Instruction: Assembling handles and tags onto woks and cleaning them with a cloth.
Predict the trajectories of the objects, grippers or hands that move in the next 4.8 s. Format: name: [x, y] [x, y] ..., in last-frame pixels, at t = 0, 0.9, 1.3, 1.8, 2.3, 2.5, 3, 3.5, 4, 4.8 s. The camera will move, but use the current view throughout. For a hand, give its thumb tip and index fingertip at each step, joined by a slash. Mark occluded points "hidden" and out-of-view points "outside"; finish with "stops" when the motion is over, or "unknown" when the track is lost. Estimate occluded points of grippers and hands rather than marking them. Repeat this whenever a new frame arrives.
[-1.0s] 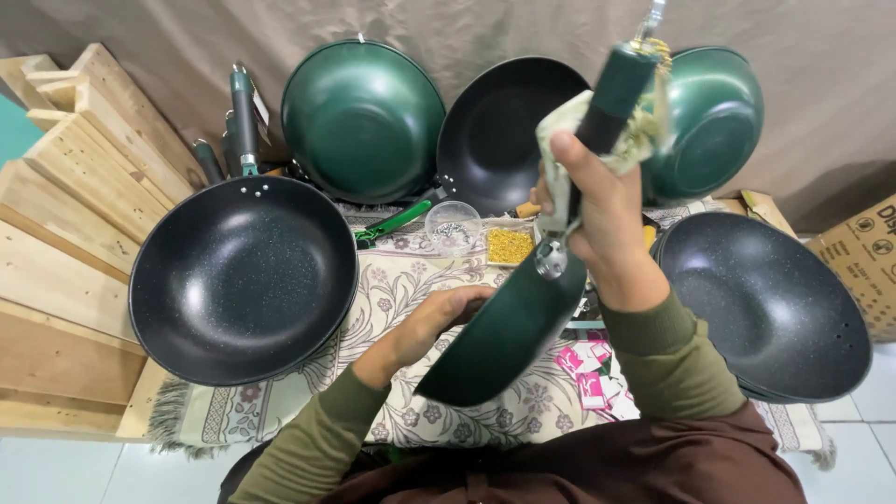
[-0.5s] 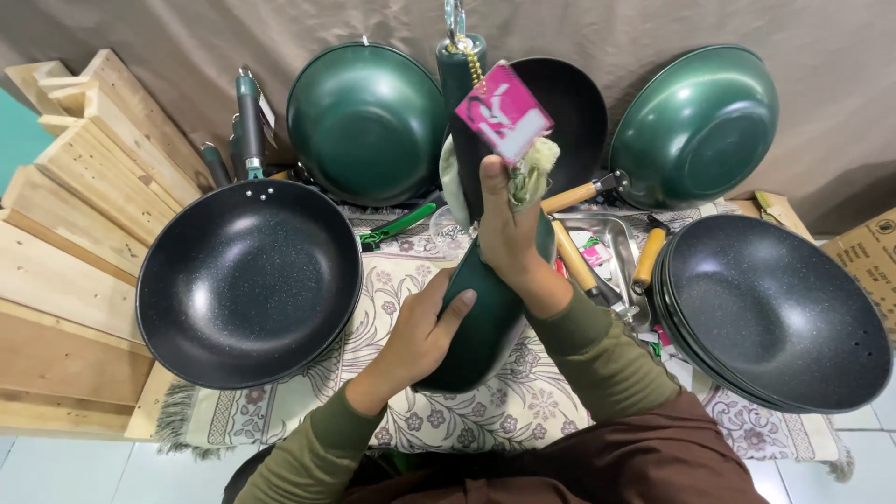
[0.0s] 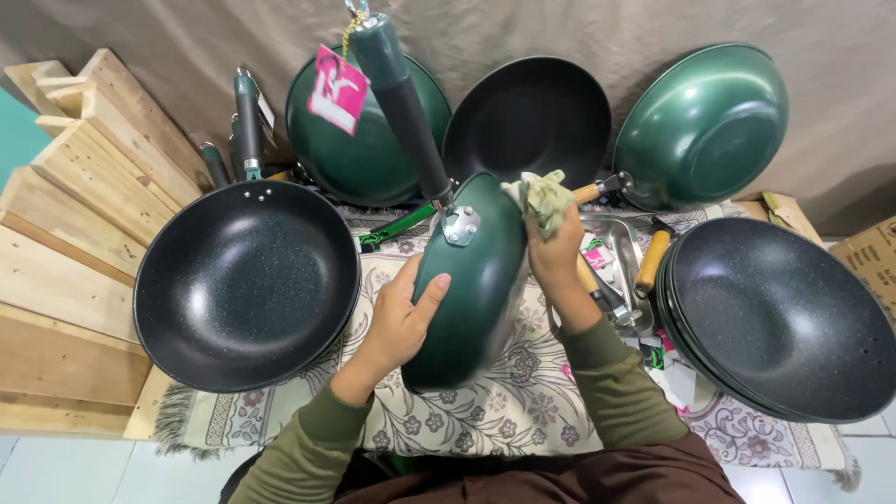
green wok with black handle and pink tag: [466, 287] [477, 277] [483, 279] [472, 278] [469, 276] [471, 276] [465, 277] [474, 273] [470, 271] [476, 276]
pale green cleaning cloth: [543, 200] [556, 199] [549, 195] [517, 217] [538, 220] [527, 220] [499, 240] [529, 262] [522, 276] [475, 276]
left hand: [443, 273]/[453, 255] [432, 262]/[428, 242] [460, 264]/[446, 216] [456, 261]/[433, 210] [445, 259]/[432, 205] [454, 264]/[440, 208] [458, 281]/[436, 211] [464, 268]/[432, 208] [466, 273]/[430, 207] [467, 280]/[440, 210]
right hand: [529, 210]/[547, 192] [557, 196]/[557, 185] [550, 196]/[546, 191] [520, 219]/[527, 195] [543, 230]/[558, 175] [533, 224]/[546, 180] [515, 244]/[506, 193] [527, 287]/[547, 226] [522, 284]/[526, 238] [533, 209]/[523, 173]

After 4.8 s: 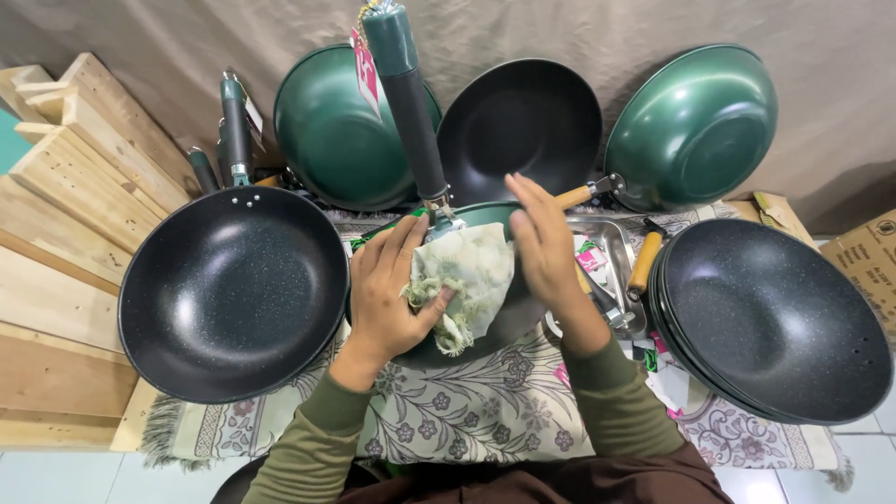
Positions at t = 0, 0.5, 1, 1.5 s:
pale green cleaning cloth: [461, 284] [516, 306] [415, 240] [507, 294]
left hand: [454, 288]/[425, 218] [536, 343]/[544, 307] [401, 259]/[394, 212] [513, 335]/[527, 297]
right hand: [519, 216]/[509, 180] [524, 208]/[519, 228] [542, 210]/[532, 228] [533, 217]/[528, 234]

